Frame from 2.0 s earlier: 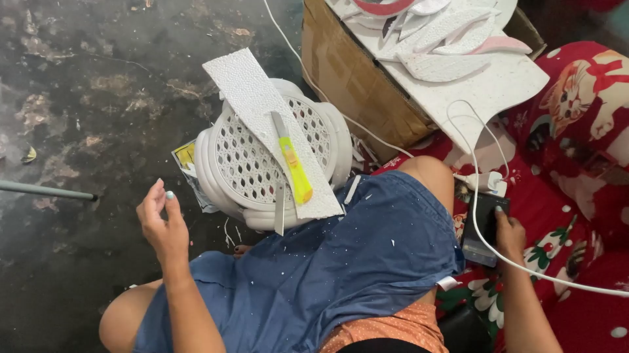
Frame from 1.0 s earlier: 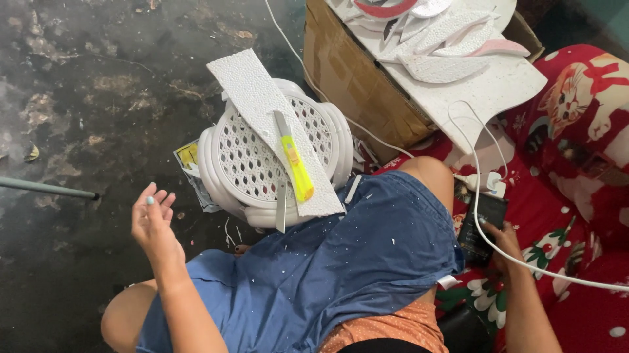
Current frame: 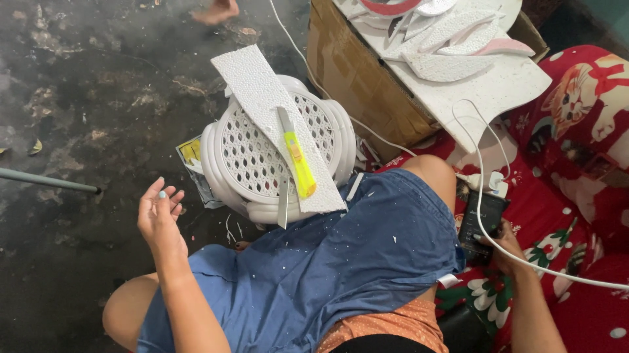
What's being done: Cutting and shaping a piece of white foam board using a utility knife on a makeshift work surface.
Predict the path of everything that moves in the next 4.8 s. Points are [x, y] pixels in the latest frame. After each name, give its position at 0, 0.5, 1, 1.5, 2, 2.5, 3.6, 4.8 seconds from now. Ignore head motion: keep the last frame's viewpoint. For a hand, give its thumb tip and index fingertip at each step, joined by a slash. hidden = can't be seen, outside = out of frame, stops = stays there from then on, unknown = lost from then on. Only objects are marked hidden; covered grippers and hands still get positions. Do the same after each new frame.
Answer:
yellow-handled utility knife: [296, 155] [296, 155] [296, 155] [296, 155] [296, 155] [290, 144] [345, 189] [379, 127]
long white foam strip: [275, 123] [275, 123] [275, 123] [275, 123] [275, 123] [275, 123] [281, 134] [332, 81]
black smartphone: [481, 227] [484, 239] [484, 236] [503, 238] [503, 246] hidden hidden hidden
thin metal blade strip: [283, 203] [283, 203] [283, 203] [283, 203] [283, 203] hidden hidden [245, 167]
left hand: [163, 197]/[162, 181] [156, 196]/[154, 181] [147, 194]/[148, 177] [145, 191]/[149, 176] [227, 177]/[229, 163] [285, 193]/[275, 183] [276, 197]/[273, 179] [247, 177]/[239, 158]
right hand: [478, 240]/[492, 216] [507, 231]/[499, 226] [509, 232]/[505, 234] [524, 242]/[526, 238] [440, 194]/[432, 190] [293, 167]/[301, 139] [334, 201]/[337, 205] [385, 139]/[392, 134]

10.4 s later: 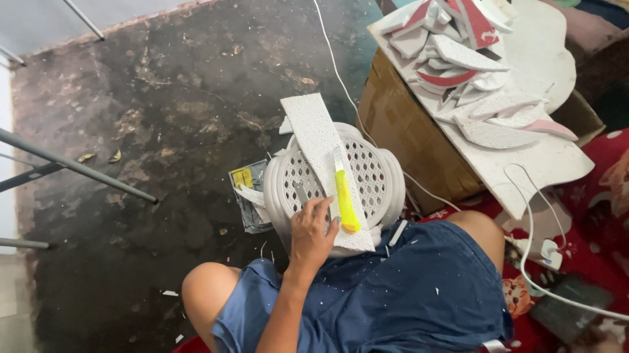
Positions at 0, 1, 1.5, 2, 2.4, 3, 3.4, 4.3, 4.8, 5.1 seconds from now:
yellow-handled utility knife: [344, 193] [344, 193] [344, 193] [344, 193] [344, 193] [344, 193] [344, 193] [344, 193] [362, 182] [453, 59]
black smartphone: [570, 308] [583, 260] [618, 212] [615, 209] [618, 213] [606, 210] [593, 242] hidden hidden hidden
left hand: [336, 219]/[333, 199] [335, 221]/[330, 199] [334, 221]/[328, 196] [334, 220]/[327, 195] [334, 220]/[327, 195] [334, 220]/[326, 194] [335, 217]/[326, 192] [322, 222]/[326, 208] [331, 260]/[334, 244] [360, 213]/[361, 198]

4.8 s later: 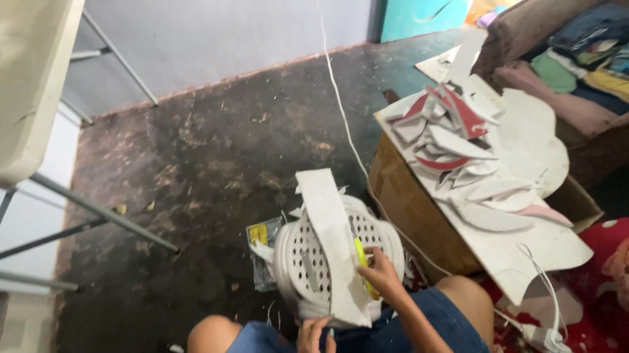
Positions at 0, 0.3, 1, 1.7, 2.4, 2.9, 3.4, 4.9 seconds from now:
yellow-handled utility knife: [363, 257] [445, 153] [447, 131] [403, 204] [378, 288] [367, 278] [368, 264] [360, 273]
curved white foam piece: [457, 145] [457, 145] [464, 134] [395, 181] [339, 260] [332, 255] stops
left hand: [328, 333]/[332, 317] [358, 288]/[360, 274] [366, 277]/[356, 273] [332, 296]/[333, 282] [336, 294]/[336, 281] [348, 289]/[333, 267] [342, 275]/[327, 257] [341, 259]/[336, 267]
right hand: [362, 265]/[362, 251] [440, 167]/[438, 163] [444, 146]/[456, 138] [404, 205]/[404, 187] [375, 305]/[372, 284] [370, 296]/[371, 269] [373, 287]/[374, 263] [375, 302]/[366, 272]

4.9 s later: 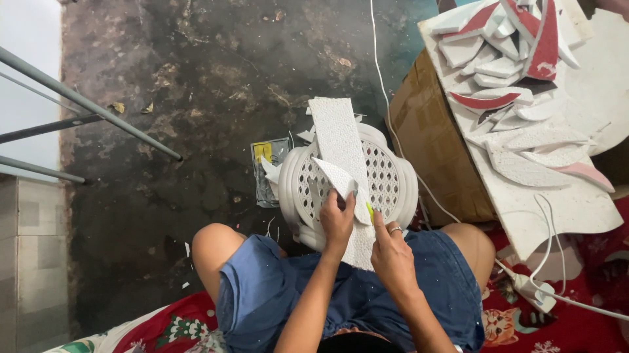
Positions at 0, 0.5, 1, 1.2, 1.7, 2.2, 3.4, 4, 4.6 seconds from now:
yellow-handled utility knife: [371, 211] [366, 206] [387, 229] [380, 217] [376, 217] [372, 219] [378, 216] [368, 205] [368, 209]
right hand: [381, 241]/[377, 211] [376, 237]/[371, 208] [394, 256]/[390, 227] [389, 241]/[388, 217] [381, 236]/[382, 215] [376, 240]/[377, 219] [385, 239]/[383, 214] [381, 232]/[375, 208] [378, 241]/[374, 214]

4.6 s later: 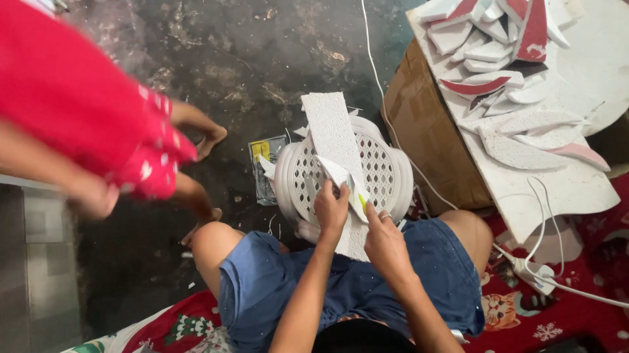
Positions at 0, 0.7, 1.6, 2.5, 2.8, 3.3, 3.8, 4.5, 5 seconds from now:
yellow-handled utility knife: [363, 201] [368, 206] [382, 208] [371, 202] [367, 201] [362, 197] [381, 207] [367, 198] [400, 197]
curved white foam piece: [342, 180] [342, 181] [345, 184] [352, 190] [353, 190] [351, 189] [356, 191] [352, 190] [360, 193]
right hand: [374, 232]/[369, 205] [375, 229]/[374, 207] [386, 228]/[389, 204] [379, 225]/[375, 200] [380, 222]/[372, 201] [376, 219]/[368, 198] [392, 232]/[387, 204] [374, 218]/[371, 197] [403, 224]/[406, 196]

